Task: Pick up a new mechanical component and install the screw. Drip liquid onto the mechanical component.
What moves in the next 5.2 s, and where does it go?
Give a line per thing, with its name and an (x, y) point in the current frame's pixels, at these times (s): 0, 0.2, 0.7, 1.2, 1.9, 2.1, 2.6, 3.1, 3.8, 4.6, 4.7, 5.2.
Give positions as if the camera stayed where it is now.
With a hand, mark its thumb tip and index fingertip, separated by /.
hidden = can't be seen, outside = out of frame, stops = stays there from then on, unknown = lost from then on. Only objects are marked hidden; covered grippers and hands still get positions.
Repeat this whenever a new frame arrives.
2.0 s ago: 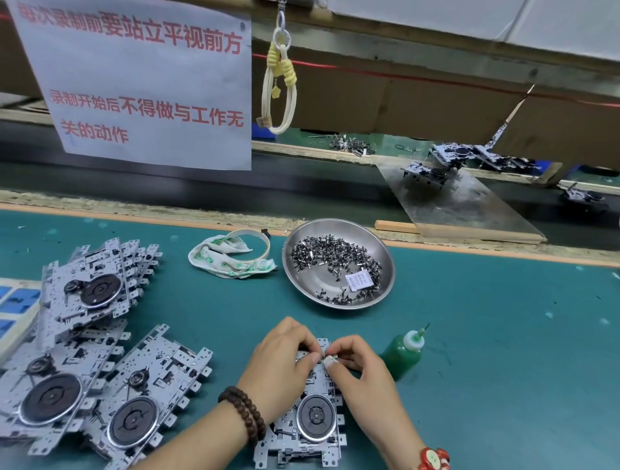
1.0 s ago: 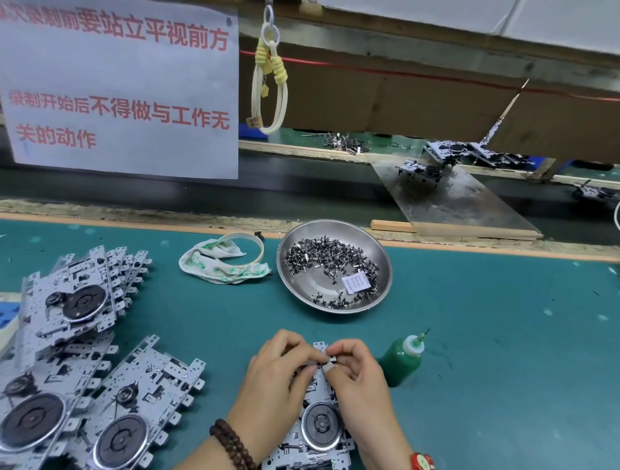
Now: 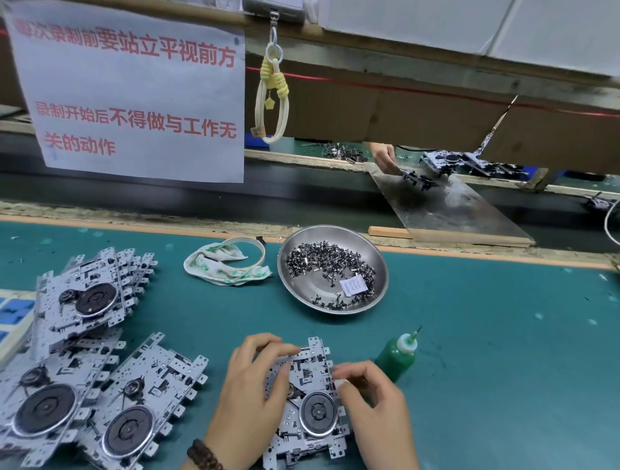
grey metal cassette mechanism with black flywheel: (305, 405) (303, 404) (301, 402) (313, 391) (330, 393) stops
green squeeze bottle: (396, 357) (396, 357) (396, 357) (397, 355) (439, 335) (428, 333) (414, 333) (417, 336) (412, 338) stops
left hand: (288, 364)/(307, 354) (275, 370)/(287, 352) (262, 403)/(251, 368) (283, 400)/(280, 356) (304, 392)/(301, 356) (305, 390)/(304, 356) stops
right hand: (333, 382)/(329, 385) (351, 386)/(343, 395) (414, 387)/(421, 382) (380, 366)/(386, 350) (444, 337)/(439, 317) (426, 336)/(427, 317) (407, 326)/(397, 326) (403, 325)/(409, 333) (399, 328)/(404, 333) (400, 335)/(404, 334) stops

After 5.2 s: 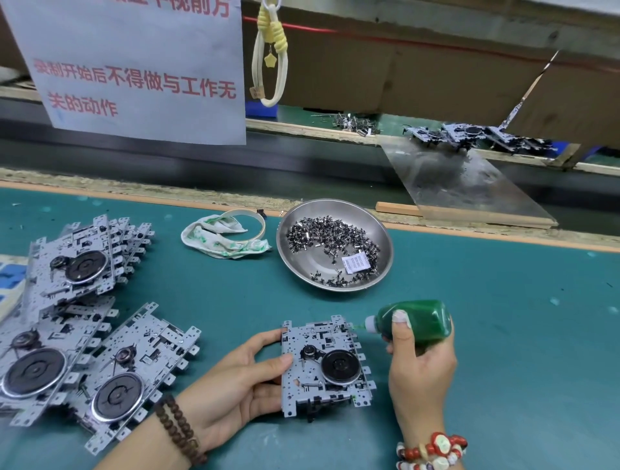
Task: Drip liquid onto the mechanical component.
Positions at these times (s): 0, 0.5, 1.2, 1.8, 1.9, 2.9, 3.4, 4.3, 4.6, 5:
green squeeze bottle: (411, 321) (410, 321) (412, 322) (413, 322) (413, 322) (422, 322) (404, 324) (395, 345) (388, 348) (384, 348)
right hand: (398, 316)/(404, 312) (398, 317)/(401, 315) (399, 316)/(403, 315) (403, 319)/(407, 316) (405, 317)/(408, 315) (418, 315)/(411, 315) (410, 317)/(397, 305) (389, 332)/(376, 330) (368, 336)/(362, 326) (368, 335)/(350, 332)

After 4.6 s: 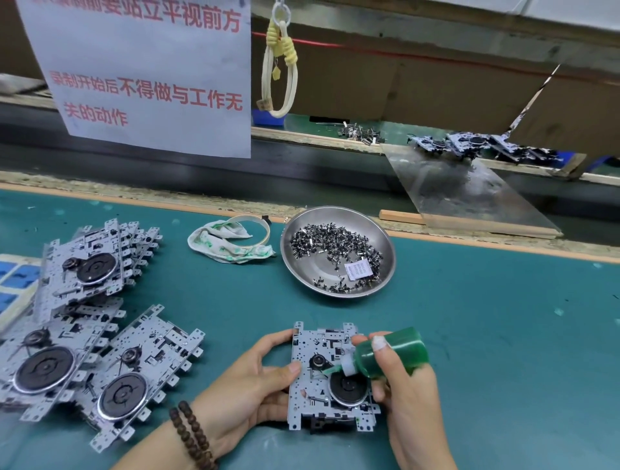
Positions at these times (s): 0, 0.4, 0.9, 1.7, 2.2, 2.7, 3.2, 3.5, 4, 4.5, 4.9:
right hand: (368, 342)/(362, 331) (368, 340)/(350, 338) (372, 340)/(352, 347) (364, 337)/(353, 348) (377, 341)/(358, 348) (371, 345)/(351, 347) (372, 344)/(351, 352) (373, 343)/(354, 353) (377, 342)/(361, 337) (369, 346)/(350, 352) (369, 338)/(358, 336)

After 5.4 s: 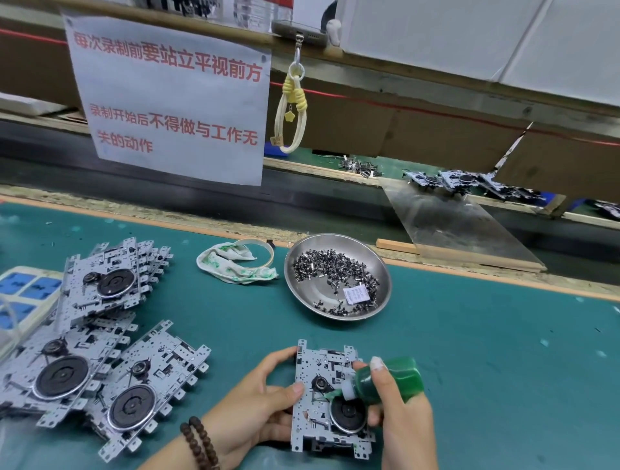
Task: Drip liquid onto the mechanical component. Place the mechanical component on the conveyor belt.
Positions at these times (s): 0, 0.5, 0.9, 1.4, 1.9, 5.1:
grey metal cassette mechanism with black flywheel: (332, 399) (332, 400) (333, 400) (332, 399) (333, 400) (437, 204)
green squeeze bottle: (386, 381) (387, 382) (385, 382) (385, 383) (388, 384) (410, 368)
left hand: (306, 389)/(307, 351) (307, 388)/(306, 351) (306, 389)/(306, 352) (306, 389)/(306, 353) (306, 388)/(306, 352) (307, 298)/(322, 281)
right hand: (371, 360)/(358, 355) (372, 361)/(358, 359) (369, 361)/(354, 374) (366, 360)/(355, 358) (372, 362)/(353, 371) unknown

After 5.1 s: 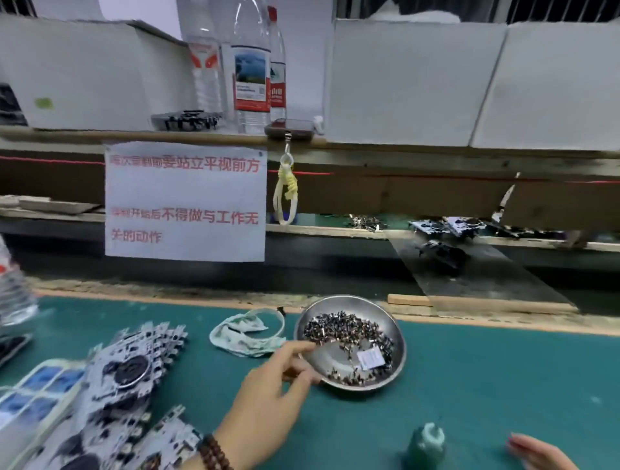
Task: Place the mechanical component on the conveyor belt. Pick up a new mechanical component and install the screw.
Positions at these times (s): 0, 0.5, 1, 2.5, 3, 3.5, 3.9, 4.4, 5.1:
green squeeze bottle: (425, 448) outside hidden hidden (329, 400) (405, 396) (410, 401) (401, 391) (401, 391)
green-stained white cloth: (242, 336) (242, 336) hidden (259, 372) (210, 373) stops
grey metal cassette mechanism with black flywheel: (163, 450) (163, 450) (163, 450) (163, 450) (163, 450) outside (225, 448) (311, 445) (315, 445)
thin cream tape ring: (262, 324) (262, 324) (262, 324) (263, 335) (262, 344) stops
left hand: (311, 372)/(323, 353) (227, 376)/(229, 343) unknown

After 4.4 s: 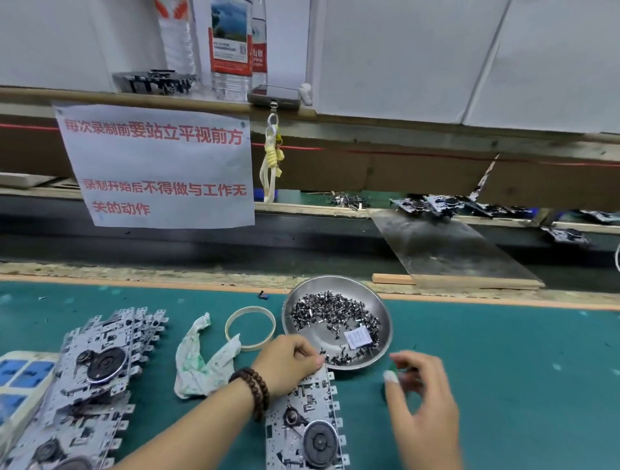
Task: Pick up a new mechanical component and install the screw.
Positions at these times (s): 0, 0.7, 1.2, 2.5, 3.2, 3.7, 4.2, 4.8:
grey metal cassette mechanism with black flywheel: (305, 426) (310, 425) (312, 438) (318, 442) stops
left hand: (327, 354)/(320, 361) (304, 372)/(313, 369) (309, 382)/(323, 386) (341, 386)/(334, 394) (335, 388)/(333, 396) (333, 387)/(331, 396) (330, 390)/(331, 398) (329, 394)/(331, 399)
right hand: (386, 374)/(386, 357) (327, 345)/(317, 338) (331, 345)/(331, 343) (337, 403)/(331, 398) (333, 406)/(331, 401) (334, 393)/(334, 397) (332, 396)/(330, 400) (334, 408)/(330, 399)

